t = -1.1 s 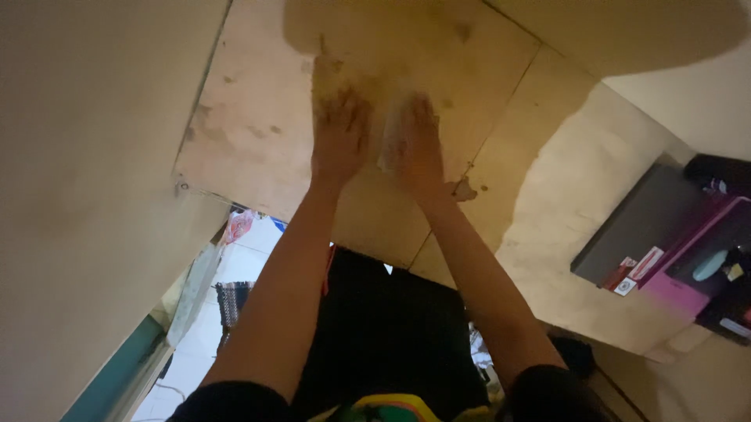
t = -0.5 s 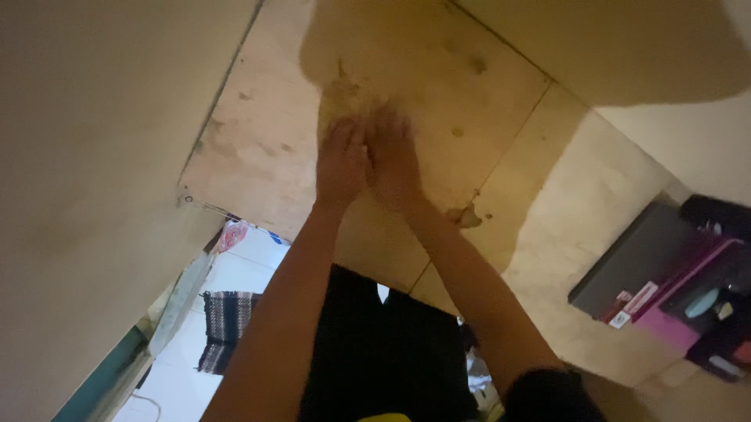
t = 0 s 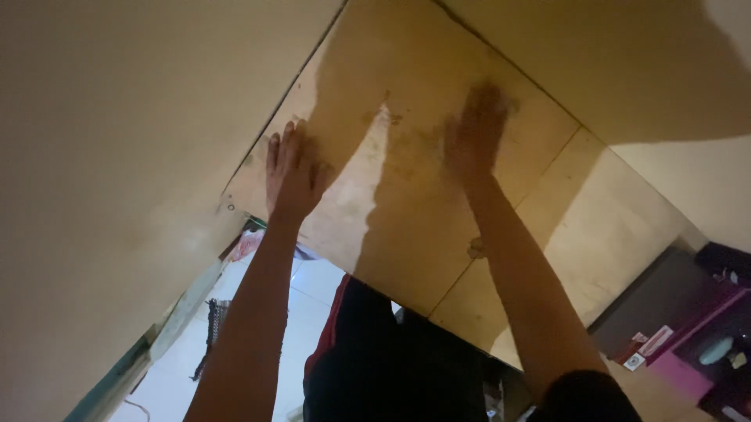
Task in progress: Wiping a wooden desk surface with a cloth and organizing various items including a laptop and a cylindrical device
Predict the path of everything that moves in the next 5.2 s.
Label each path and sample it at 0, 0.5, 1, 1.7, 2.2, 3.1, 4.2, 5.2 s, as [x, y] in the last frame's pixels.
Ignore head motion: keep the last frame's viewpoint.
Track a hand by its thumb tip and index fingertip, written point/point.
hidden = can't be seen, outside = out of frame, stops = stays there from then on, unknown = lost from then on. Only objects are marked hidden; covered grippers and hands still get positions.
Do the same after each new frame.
white wiping cloth: [483, 115] [342, 188] [362, 84] [464, 151] [352, 177] [348, 205] [613, 268] [638, 411]
left hand: [324, 166]/[311, 141] [313, 168]/[305, 140] [323, 166]/[309, 143] [329, 166]/[308, 140] [325, 162]/[308, 137] [327, 171]/[305, 140] [506, 254]/[519, 227] [542, 318]/[563, 302]
right hand: [451, 120]/[475, 87] [341, 202]/[344, 184] [356, 87]/[371, 47] [453, 172]/[459, 126] [342, 178]/[357, 147] [419, 201]/[393, 189] [585, 265]/[614, 251] [615, 388]/[642, 397]

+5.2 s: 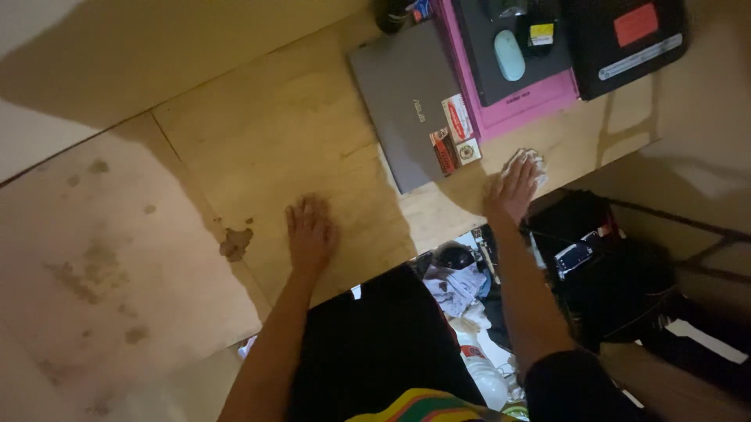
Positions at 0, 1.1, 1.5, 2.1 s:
white wiping cloth: [524, 172] [208, 125] [62, 240] [34, 377]
left hand: [334, 225]/[323, 200] [179, 285]/[144, 287] [172, 310]/[135, 307] [138, 339]/[130, 328]
right hand: [491, 178]/[513, 159] [206, 155]/[186, 119] [79, 270]/[43, 254] [60, 379]/[40, 387]

